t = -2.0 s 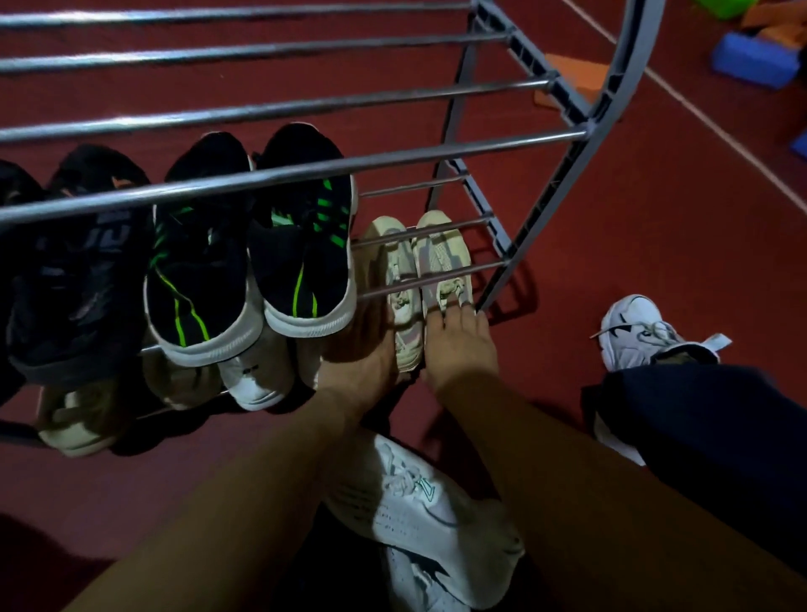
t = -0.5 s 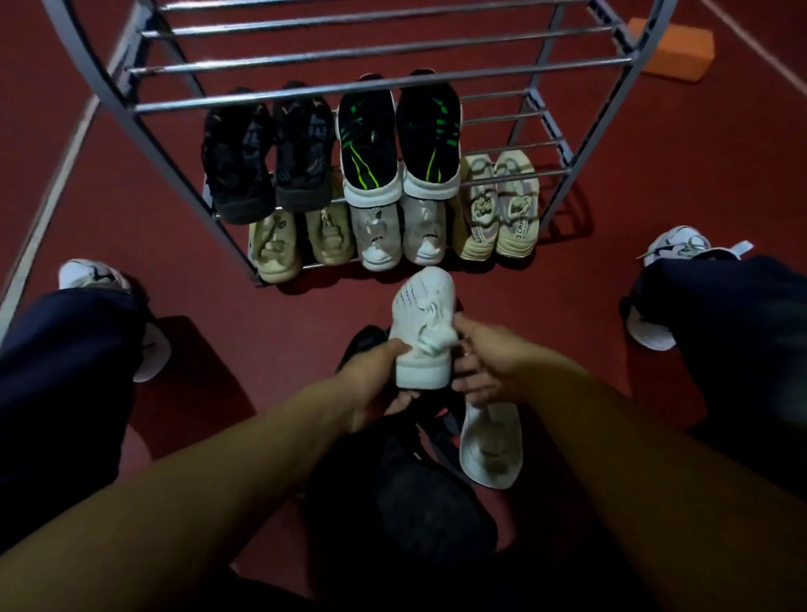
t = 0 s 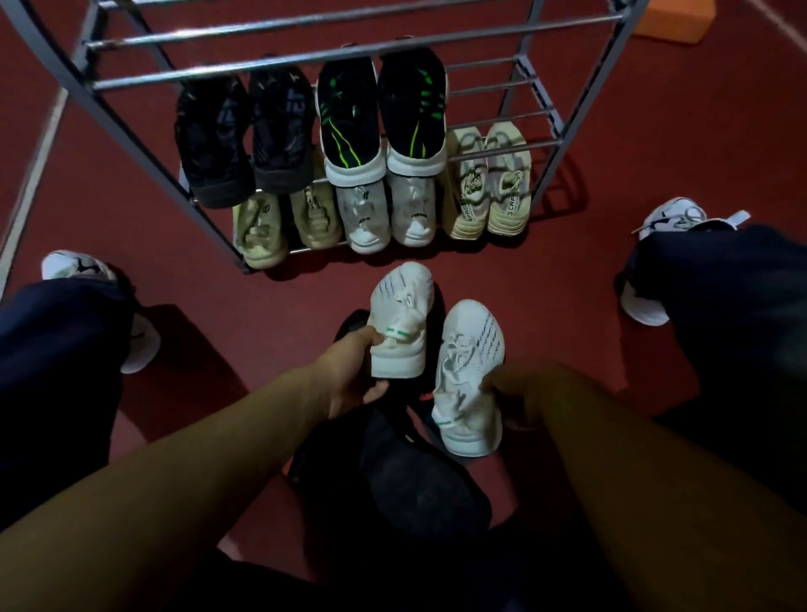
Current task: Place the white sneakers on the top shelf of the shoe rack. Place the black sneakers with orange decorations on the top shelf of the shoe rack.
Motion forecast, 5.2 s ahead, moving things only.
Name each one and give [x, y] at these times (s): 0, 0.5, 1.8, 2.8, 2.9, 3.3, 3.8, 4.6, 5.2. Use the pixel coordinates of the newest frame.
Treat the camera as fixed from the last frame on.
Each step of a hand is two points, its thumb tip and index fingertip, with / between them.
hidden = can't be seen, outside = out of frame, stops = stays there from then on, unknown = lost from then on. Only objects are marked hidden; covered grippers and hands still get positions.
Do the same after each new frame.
white sneaker with green accents: [401, 321] [394, 332] [481, 119] [479, 91] [485, 82] [480, 83] [482, 88] [486, 93] [486, 93]
white sneaker with green accents: [468, 376] [459, 343] [537, 134] [538, 101] [543, 85] [543, 97] stops
black sneaker with orange tabs: [340, 385] [340, 385] [340, 385] [340, 385] [340, 385] [340, 385] [340, 385] [340, 385] [320, 377]
black sneaker with orange tabs: hidden [451, 428] [451, 428] [451, 428] [451, 428] [451, 428] [451, 428] [451, 428] [420, 338]
left hand: [386, 342]/[397, 345] [388, 360]/[387, 363] [469, 154]/[468, 158] [475, 106]/[504, 148] [483, 120]/[505, 159] [427, 172]/[445, 92] [428, 161]/[426, 95] [363, 304]/[342, 273] [343, 392]/[324, 416]
right hand: [482, 397]/[484, 395] [441, 374]/[457, 383] [592, 135]/[587, 148] [544, 111]/[585, 115] [502, 104]/[544, 54] [469, 153]/[465, 72] [460, 125]/[458, 88] [414, 314]/[429, 299] [422, 357]/[441, 369]

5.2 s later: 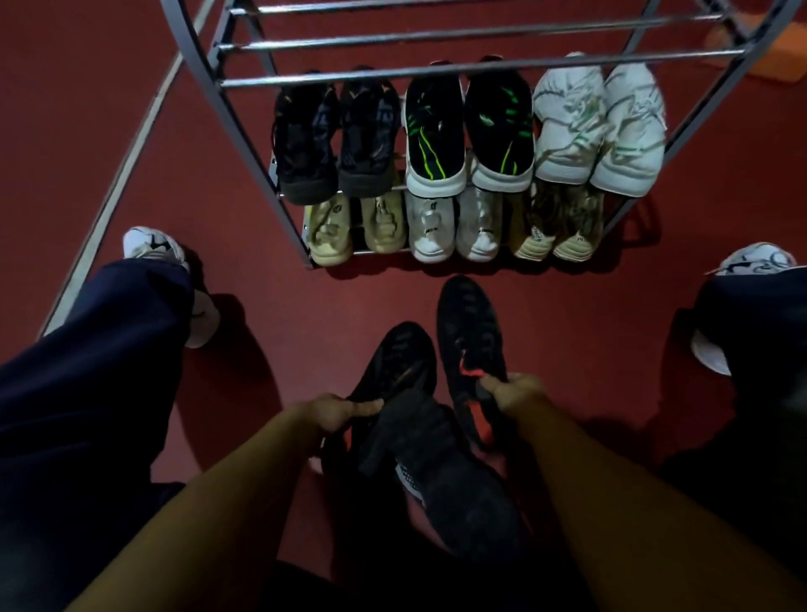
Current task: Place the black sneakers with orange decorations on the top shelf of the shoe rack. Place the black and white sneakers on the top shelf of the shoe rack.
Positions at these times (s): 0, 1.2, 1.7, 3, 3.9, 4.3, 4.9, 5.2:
black sneaker with orange tabs: [385, 385] [414, 351] [416, 358] [306, 20] [278, 36] stops
black sneaker with orange tabs: [473, 357] [464, 352] [460, 374] [465, 22] [367, 31] stops
black and white mesh sneaker: [448, 477] [448, 477] [448, 477] hidden hidden [478, 434] [481, 370] [497, 369]
black and white mesh sneaker: hidden [456, 495] [456, 495] [456, 495] [456, 495] [456, 495] [440, 439] [440, 440]
left hand: [394, 402]/[369, 422] [413, 347]/[432, 389] [429, 358]/[436, 400] [302, 27]/[319, 74] [332, 171]/[339, 186] [401, 399]/[380, 387] [386, 397]/[383, 389] [375, 382]/[380, 379]
right hand: [471, 377]/[486, 391] [431, 323]/[441, 371] [455, 384]/[455, 406] [480, 22]/[483, 21] [446, 120]/[446, 109] [452, 391]/[469, 410] [472, 345]/[475, 352] [535, 382]/[545, 386]

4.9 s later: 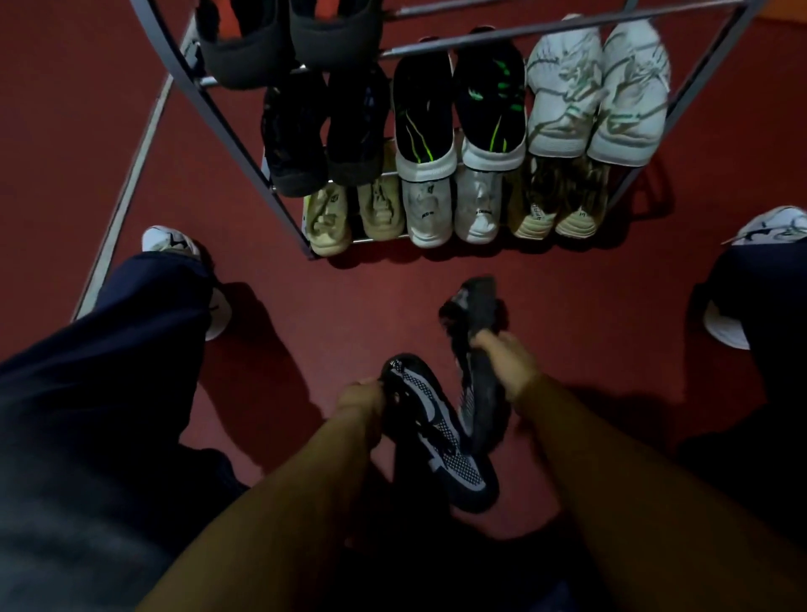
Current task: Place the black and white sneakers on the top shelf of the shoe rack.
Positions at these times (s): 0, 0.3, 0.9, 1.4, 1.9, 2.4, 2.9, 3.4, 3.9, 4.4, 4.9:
black and white mesh sneaker: [478, 360] [493, 358] [493, 358] [521, 321] [414, 330] [415, 342] [411, 339] outside outside outside outside
black and white mesh sneaker: [438, 429] [437, 430] [424, 424] [401, 360] [486, 367] [488, 362] [475, 364] outside outside outside outside
left hand: [384, 388]/[383, 380] [374, 374]/[379, 370] [362, 391]/[366, 383] [359, 385]/[354, 385] [357, 356]/[376, 374] [408, 386]/[394, 386] [417, 375]/[423, 372] [368, 35]/[387, 34] outside [492, 42]/outside outside
right hand: [466, 335]/[474, 341] [536, 369]/[548, 372] [523, 342]/[507, 294] [547, 327]/[553, 329] [460, 319]/[457, 333] [486, 408]/[497, 409] [487, 394]/[493, 391] outside/[601, 18] outside outside outside

